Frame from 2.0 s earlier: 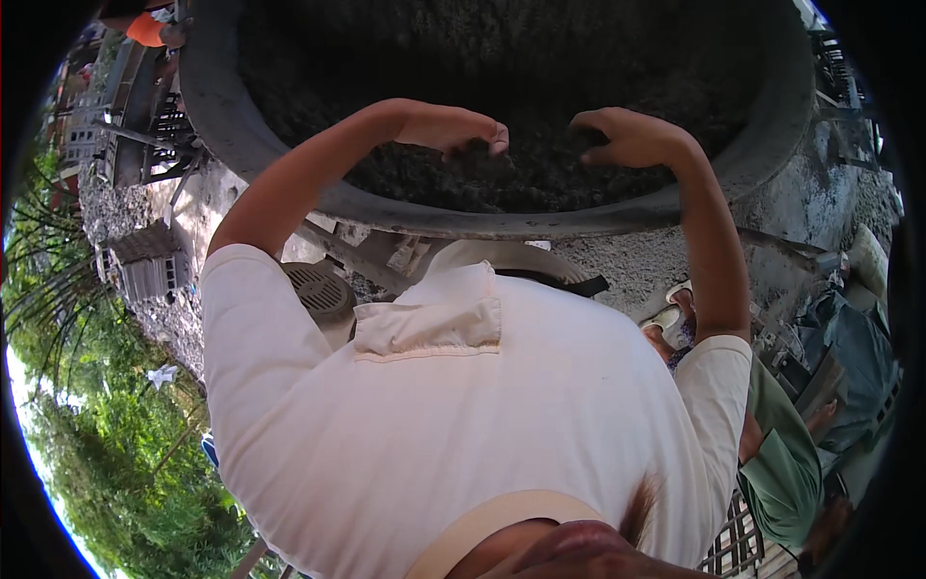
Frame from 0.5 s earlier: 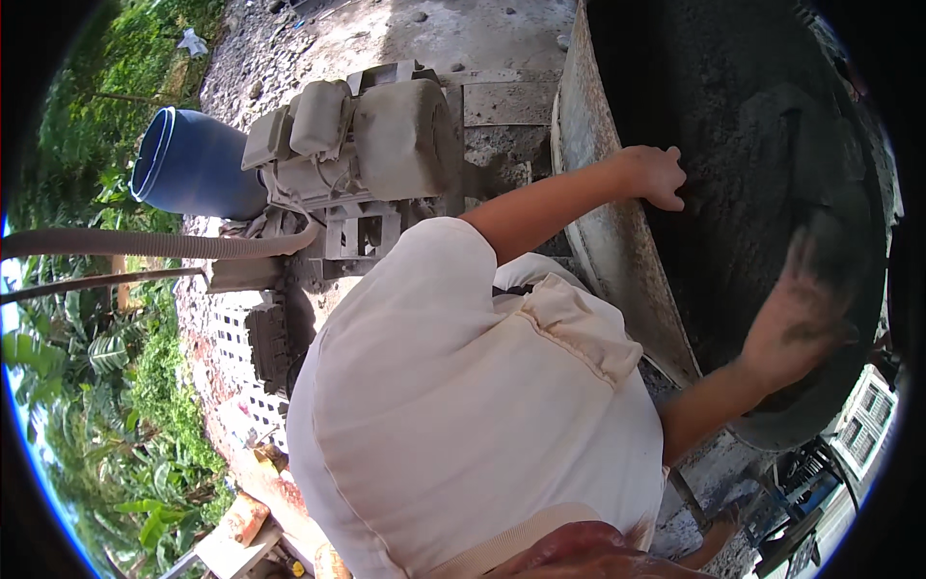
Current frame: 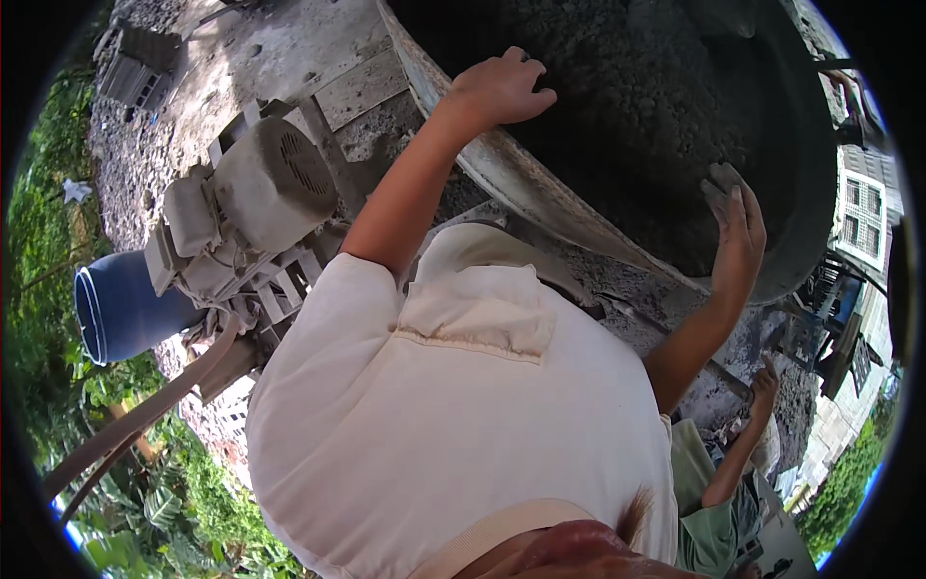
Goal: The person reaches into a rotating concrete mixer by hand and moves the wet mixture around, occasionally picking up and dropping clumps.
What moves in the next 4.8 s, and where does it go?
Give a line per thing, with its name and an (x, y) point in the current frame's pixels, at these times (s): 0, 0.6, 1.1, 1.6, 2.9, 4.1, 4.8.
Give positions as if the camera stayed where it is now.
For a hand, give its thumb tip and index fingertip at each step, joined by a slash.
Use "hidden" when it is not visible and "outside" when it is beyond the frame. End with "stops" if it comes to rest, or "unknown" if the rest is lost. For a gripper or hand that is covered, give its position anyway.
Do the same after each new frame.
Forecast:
dark grey concrete clump: hidden (674, 227) (739, 250) (799, 278) (686, 223) (701, 212) (679, 206)
left hand: (545, 93)/(539, 70) (506, 37)/(508, 13) (476, 47)/(474, 21) (487, 39)/(488, 13) (550, 89)/(562, 90) (560, 130)/(537, 131) (638, 158)/(618, 163)
right hand: (738, 188)/(726, 170) (665, 224)/(673, 210) (684, 225)/(687, 228) (786, 263)/(803, 258) (682, 226)/(687, 206) (686, 213)/(702, 196) (687, 207)/(675, 186)

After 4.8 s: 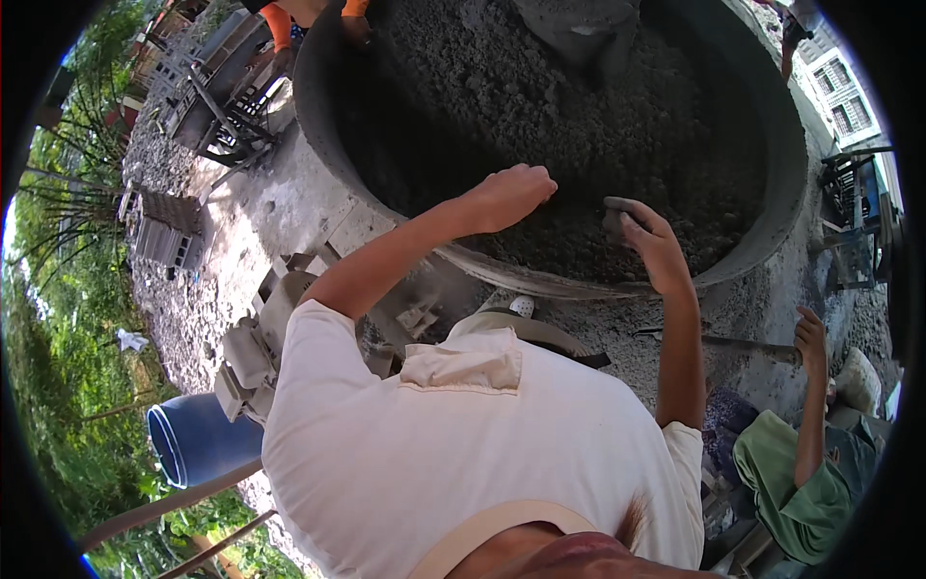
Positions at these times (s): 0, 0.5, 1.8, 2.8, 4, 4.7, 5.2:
dark grey concrete clump: (615, 224) (710, 222) (672, 188) hidden hidden hidden hidden
left hand: (549, 207)/(541, 219) (509, 178)/(504, 172) (468, 175)/(448, 147) (447, 174)/(439, 150) (433, 151)/(426, 126) (439, 142)/(446, 138) (431, 136)/(438, 136)
right hand: (621, 221)/(605, 208) (720, 214)/(707, 197) (669, 181)/(667, 172) (701, 163)/(732, 159) (661, 196)/(662, 187) (674, 202)/(682, 205) (645, 235)/(654, 235)

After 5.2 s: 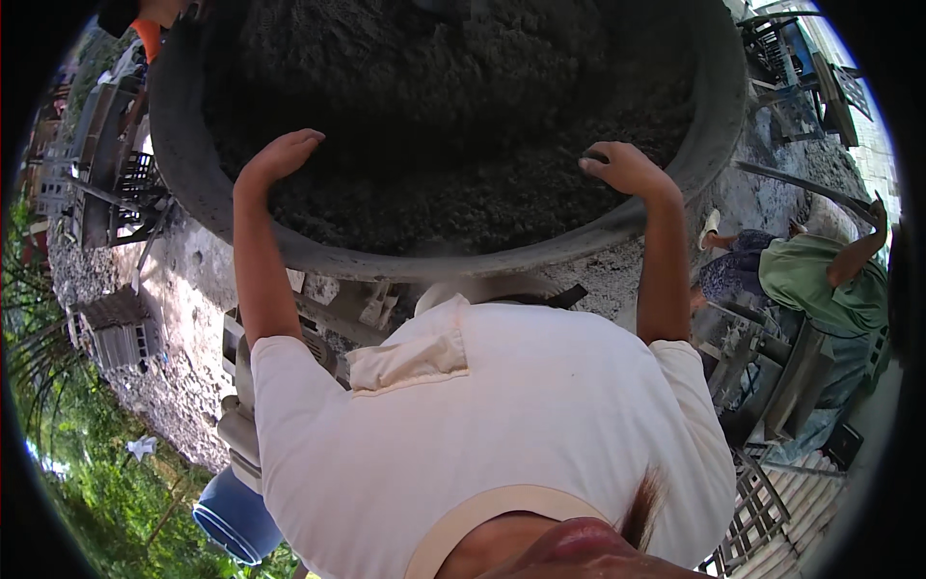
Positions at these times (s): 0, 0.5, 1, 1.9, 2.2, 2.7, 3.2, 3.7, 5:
left hand: (312, 142)/(321, 137) (315, 136)/(322, 131) (275, 93)/(273, 76) (182, 133)/(173, 126) (173, 143)/(159, 130) (189, 148)/(188, 113) (183, 118)/(203, 85) (219, 63)/(251, 38) (417, 164)/(401, 156)
right hand: (584, 166)/(592, 158) (586, 163)/(595, 154) (587, 158)/(593, 151) (584, 154)/(591, 149) (590, 116)/(594, 110) (589, 107)/(589, 94) (656, 88)/(658, 82) (678, 110)/(683, 103) (610, 145)/(617, 143)

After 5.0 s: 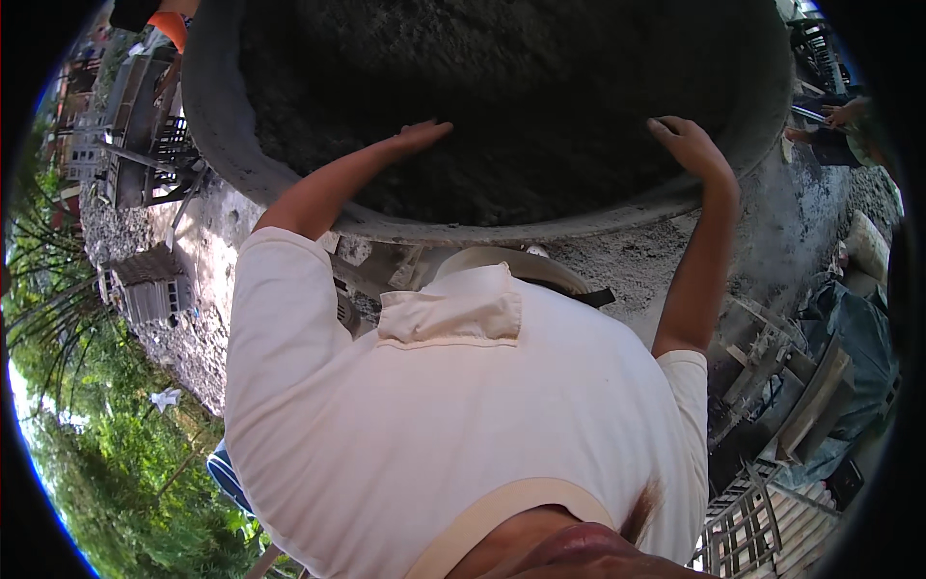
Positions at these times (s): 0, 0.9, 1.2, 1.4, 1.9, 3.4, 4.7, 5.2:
small grey concrete clump: hidden hidden hidden (533, 142) (494, 146) (245, 187) (324, 136) (390, 149)
left hand: (452, 128)/(437, 120) (503, 126)/(508, 123) (527, 163)/(525, 150) (522, 171)/(519, 157) (488, 129)/(482, 153) (214, 198)/(237, 178) (326, 124)/(348, 132) (404, 157)/(402, 166)
right hand: (649, 123)/(658, 122) (650, 128)/(661, 127) (650, 128)/(660, 127) (652, 128)/(660, 128) (647, 134)/(656, 133) (648, 129)/(654, 126) (729, 101)/(740, 99) (657, 127)/(663, 125)

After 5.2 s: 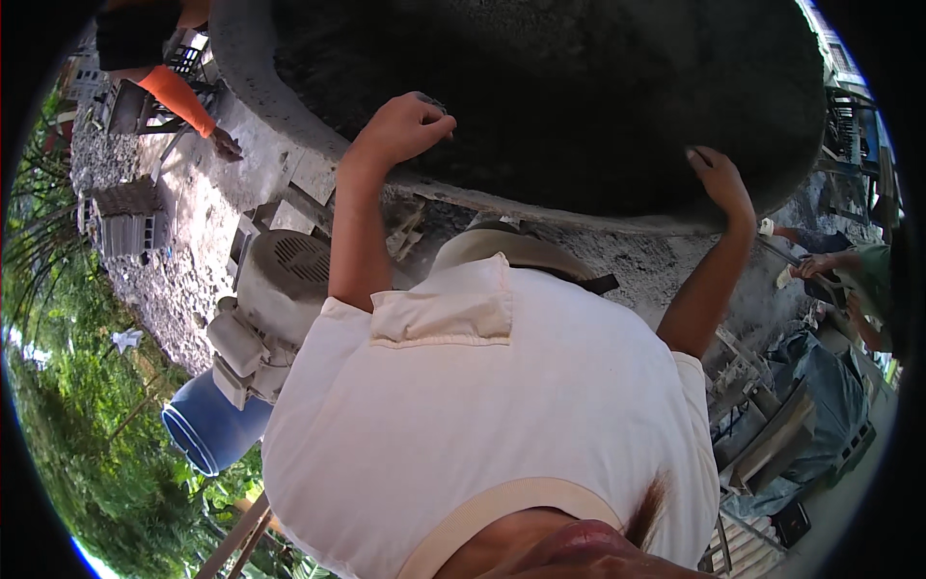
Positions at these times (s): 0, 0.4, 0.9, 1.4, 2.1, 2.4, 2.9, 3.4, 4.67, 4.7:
small grey concrete clump: (431, 107) (429, 122) (419, 118) (407, 111) (413, 88) (470, 100) hidden hidden hidden hidden
rounded wet concrete clump: hidden hidden (693, 172) (679, 109) (665, 124) (611, 112) (594, 172) hidden hidden hidden
left hand: (446, 119)/(437, 128) (438, 126)/(431, 138) (433, 130)/(426, 137) (427, 124)/(416, 130) (433, 99)/(429, 106) (474, 89)/(475, 117) (542, 138)/(530, 150) (680, 198)/(666, 159) (407, 149)/(409, 114) (396, 136)/(399, 101)
right hand: (691, 149)/(694, 149) (687, 154)/(692, 155) (696, 178)/(687, 166) (679, 115)/(678, 96) (672, 134)/(665, 114) (610, 135)/(602, 103) (599, 180)/(582, 153) (672, 86)/(647, 78) (757, 133)/(738, 106) (757, 136)/(740, 109)

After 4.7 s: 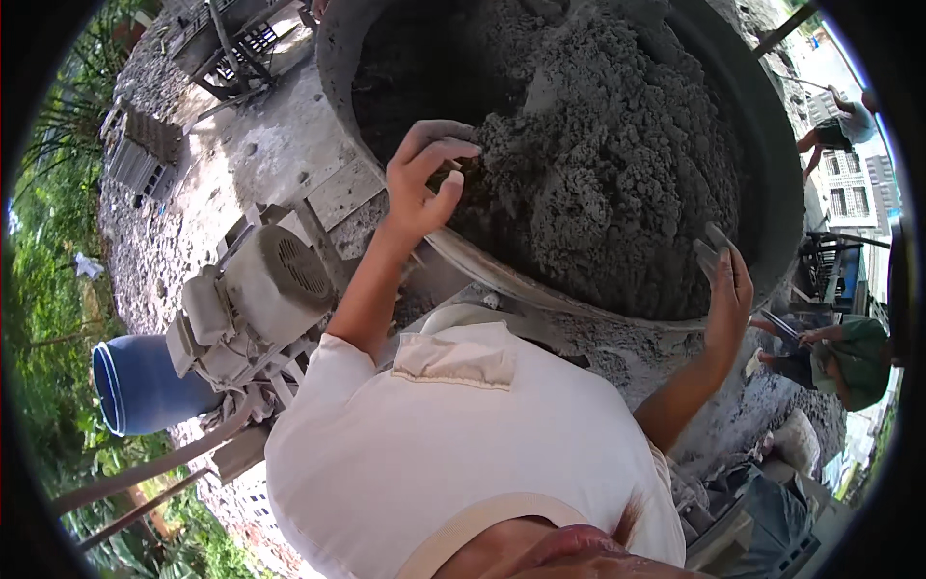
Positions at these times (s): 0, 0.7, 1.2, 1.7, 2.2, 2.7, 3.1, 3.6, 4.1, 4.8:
left hand: (461, 173)/(474, 149) (456, 137)/(452, 121) (462, 168)/(466, 158) (461, 176)/(468, 169) stops
right hand: (723, 248)/(714, 230) (608, 253)/(613, 246) (602, 269)/(610, 266) stops

